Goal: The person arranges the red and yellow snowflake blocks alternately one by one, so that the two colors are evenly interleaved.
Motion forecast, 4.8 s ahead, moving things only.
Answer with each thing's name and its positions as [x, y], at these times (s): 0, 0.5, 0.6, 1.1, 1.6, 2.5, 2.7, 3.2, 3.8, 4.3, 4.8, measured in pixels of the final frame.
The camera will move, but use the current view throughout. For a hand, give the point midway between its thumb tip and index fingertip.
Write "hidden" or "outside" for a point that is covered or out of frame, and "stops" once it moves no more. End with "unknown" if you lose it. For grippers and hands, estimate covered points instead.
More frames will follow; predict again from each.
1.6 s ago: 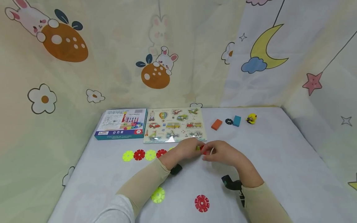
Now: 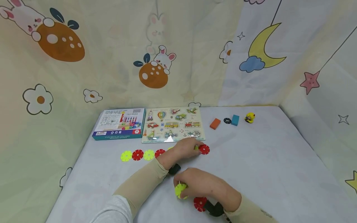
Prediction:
yellow snowflake block: [181, 191] [212, 147] stops
red snowflake block: [201, 203] [201, 203] [201, 203] [201, 203] [201, 203] [201, 203] [201, 203] [201, 203] [200, 203] [212, 182] [226, 141]
left hand: [204, 150] [205, 150] [204, 150] [203, 149] [204, 148] [215, 148] stops
right hand: [179, 195] [212, 148] [217, 147] [219, 148] [219, 148] [221, 148] [221, 152] [211, 194] [199, 206] [210, 181] [228, 140]

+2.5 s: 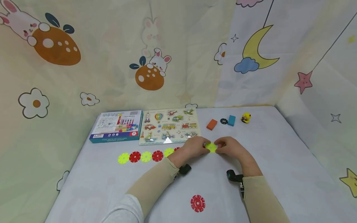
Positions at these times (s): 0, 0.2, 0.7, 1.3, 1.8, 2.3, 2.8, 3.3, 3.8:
red snowflake block: [197, 203] [197, 203] [197, 203] [196, 203] [207, 182] [222, 141] [224, 147] stops
right hand: [217, 148] [217, 152] [208, 194] [195, 207] [206, 181] [224, 140] [225, 147] stops

